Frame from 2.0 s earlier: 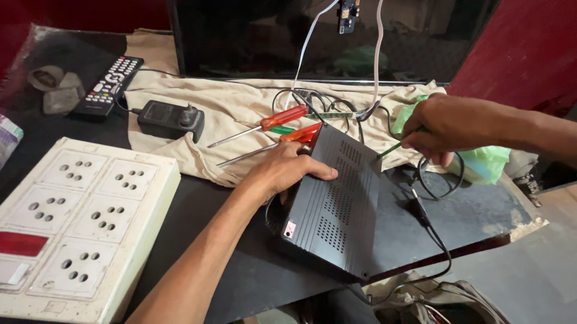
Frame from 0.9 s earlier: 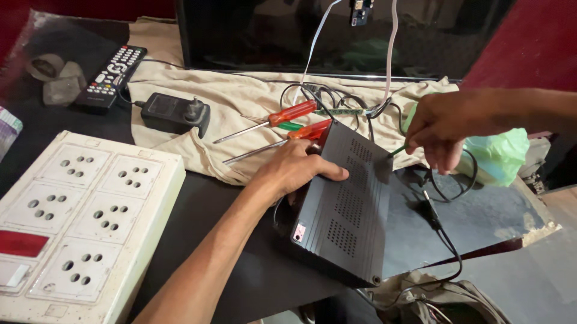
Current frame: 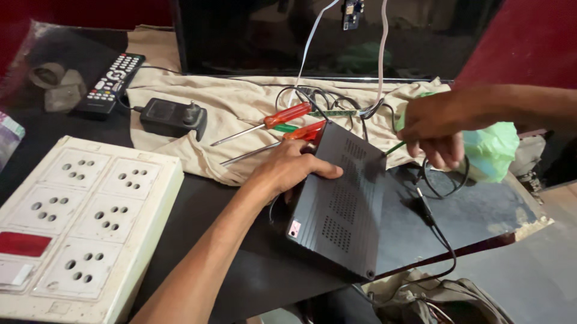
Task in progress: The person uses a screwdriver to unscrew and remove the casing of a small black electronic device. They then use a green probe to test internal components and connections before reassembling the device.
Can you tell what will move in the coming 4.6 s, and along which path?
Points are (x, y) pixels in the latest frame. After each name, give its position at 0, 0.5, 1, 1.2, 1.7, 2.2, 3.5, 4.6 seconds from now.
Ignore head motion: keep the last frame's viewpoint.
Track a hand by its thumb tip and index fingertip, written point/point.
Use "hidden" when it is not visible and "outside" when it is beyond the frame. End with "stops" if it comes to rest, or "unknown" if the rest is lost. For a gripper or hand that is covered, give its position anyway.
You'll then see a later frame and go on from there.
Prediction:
black set-top box: (339, 200) (339, 198) (341, 196) (343, 195) (344, 195) (342, 192) (350, 204) (350, 204)
green tester screwdriver: (403, 144) (401, 145) (420, 135) (420, 134) (416, 134) (419, 133) (410, 120) (419, 117)
left hand: (338, 172)/(326, 164) (335, 171)/(328, 159) (336, 171)/(330, 160) (340, 170)/(330, 154) (340, 170)/(335, 159) (341, 172)/(307, 142) (396, 136)/(388, 138) (402, 132)/(403, 134)
right hand: (399, 136)/(422, 159) (419, 138)/(398, 139) (413, 125)/(441, 88) (415, 120)/(449, 90) (420, 115)/(436, 100) (416, 115)/(440, 94) (430, 124)/(421, 125) (422, 127)/(425, 104)

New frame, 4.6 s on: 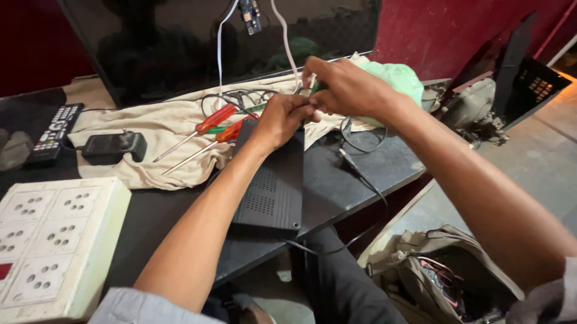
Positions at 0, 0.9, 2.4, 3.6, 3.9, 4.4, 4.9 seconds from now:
green tester screwdriver: (315, 92) (312, 106) (300, 99) (309, 105) (306, 100) (309, 104) (311, 100)
left hand: (311, 109)/(317, 111) (316, 118)/(310, 115) (307, 112)/(308, 115) (318, 118)/(307, 115) (316, 117)/(304, 110) (316, 118)/(305, 114) (315, 116)/(310, 113)
right hand: (314, 99)/(308, 80) (307, 90)/(306, 74) (293, 81)/(294, 77) (316, 98)/(326, 95) (292, 91)/(309, 87) (313, 98)/(319, 100) (297, 92)/(331, 97)

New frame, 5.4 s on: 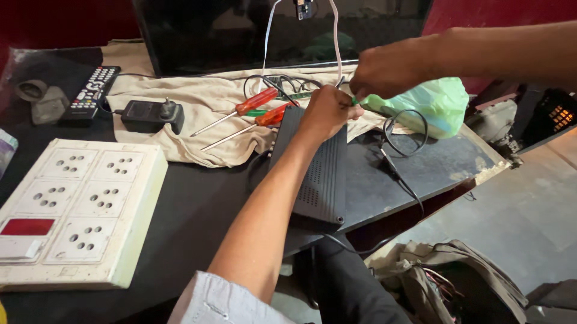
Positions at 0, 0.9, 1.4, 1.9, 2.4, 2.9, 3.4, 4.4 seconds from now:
green tester screwdriver: (354, 101) (350, 104) (358, 98) (357, 99) (354, 99) (357, 96) (353, 98) (358, 90)
left hand: (359, 113)/(352, 110) (358, 114)/(353, 109) (359, 112)/(353, 107) (359, 113)/(352, 109) (358, 111)/(353, 108) (360, 113)/(356, 108) (359, 111)/(347, 113) (371, 52)/(371, 24)
right hand: (365, 97)/(359, 94) (361, 100)/(340, 103) (360, 97)/(375, 108) (365, 98)/(353, 95) (362, 92)/(372, 98) (350, 85)/(371, 98) (369, 93)/(353, 99) (355, 83)/(364, 60)

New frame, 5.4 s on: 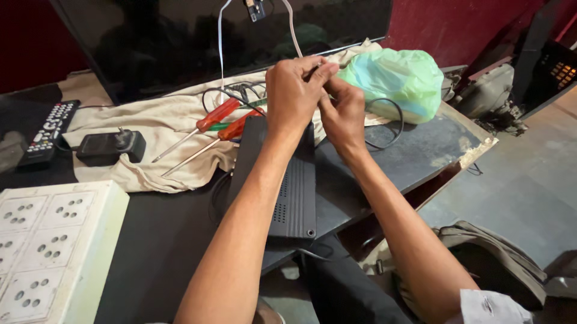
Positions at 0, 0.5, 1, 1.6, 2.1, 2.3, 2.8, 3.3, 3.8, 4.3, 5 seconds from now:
left hand: (334, 65)/(329, 65) (329, 62)/(341, 59) (330, 68)/(326, 67) (330, 74)/(316, 75) (326, 70)/(325, 71) (331, 72)/(318, 75) (318, 59)/(323, 50) (334, 71)/(331, 70) (320, 61)/(323, 68) (320, 69)/(309, 57) (326, 69)/(321, 68)
right hand: (317, 85)/(311, 79) (311, 91)/(314, 95) (312, 95)/(311, 91) (308, 95)/(311, 92) (309, 98)/(310, 100) (311, 93)/(312, 101) (306, 97)/(307, 94) (313, 90)/(315, 94) (311, 93)/(309, 86) (307, 95)/(300, 95) (307, 93)/(301, 94)

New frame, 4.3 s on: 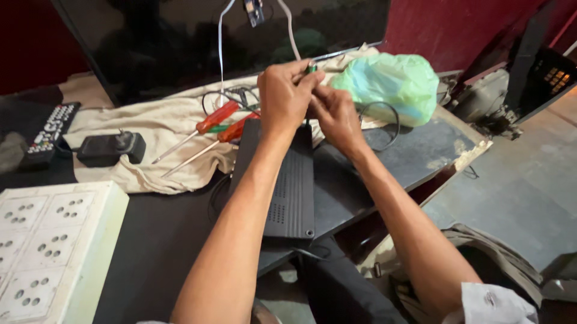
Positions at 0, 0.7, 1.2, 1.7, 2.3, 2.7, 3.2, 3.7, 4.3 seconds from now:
left hand: (320, 73)/(309, 61) (326, 73)/(321, 72) (327, 65)/(328, 50) (333, 72)/(321, 62) (321, 77)/(315, 59) (324, 73)/(325, 51) (329, 78)/(322, 64) (322, 73)/(317, 62) (327, 78)/(322, 72)
right hand: (307, 98)/(301, 98) (307, 96)/(302, 98) (309, 96)/(310, 101) (312, 98)/(309, 98) (312, 98)/(314, 102) (311, 101)/(312, 98) (310, 96)/(311, 95) (307, 96)/(313, 104) (307, 103)/(306, 106)

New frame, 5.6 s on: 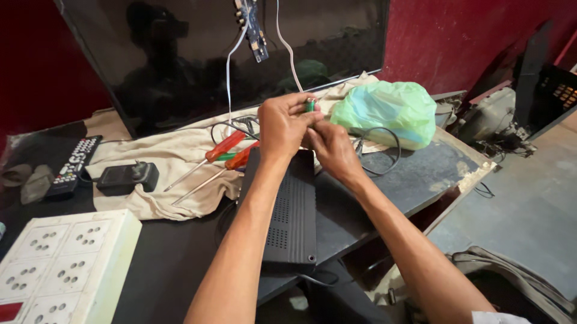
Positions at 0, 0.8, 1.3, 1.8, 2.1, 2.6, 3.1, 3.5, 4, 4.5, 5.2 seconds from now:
black set-top box: (279, 209) (279, 209) (279, 209) (279, 209) (279, 209) (279, 209) (279, 209) (274, 209) (269, 181) (274, 176) (274, 176)
green tester screwdriver: (310, 122) (314, 122) (316, 121) (312, 121) (309, 120) (309, 122) (313, 121) (323, 121) (322, 145) stops
left hand: (320, 113)/(315, 97) (329, 116)/(330, 108) (329, 115)/(325, 110) (323, 113)/(318, 105) (318, 114)/(324, 97) (319, 116)/(308, 110) (322, 117)/(321, 107) (318, 199)/(266, 142) (277, 155)/(253, 128) (281, 170)/(267, 122) (277, 176)/(272, 118)
right hand: (309, 130)/(309, 132) (310, 133)/(310, 138) (314, 130)/(317, 130) (309, 130)/(308, 132) (310, 130)/(308, 128) (311, 131)/(311, 128) (313, 132)/(312, 131) (320, 129)/(321, 123) (316, 127)/(325, 106) (298, 153)/(270, 136) (299, 162)/(273, 136)

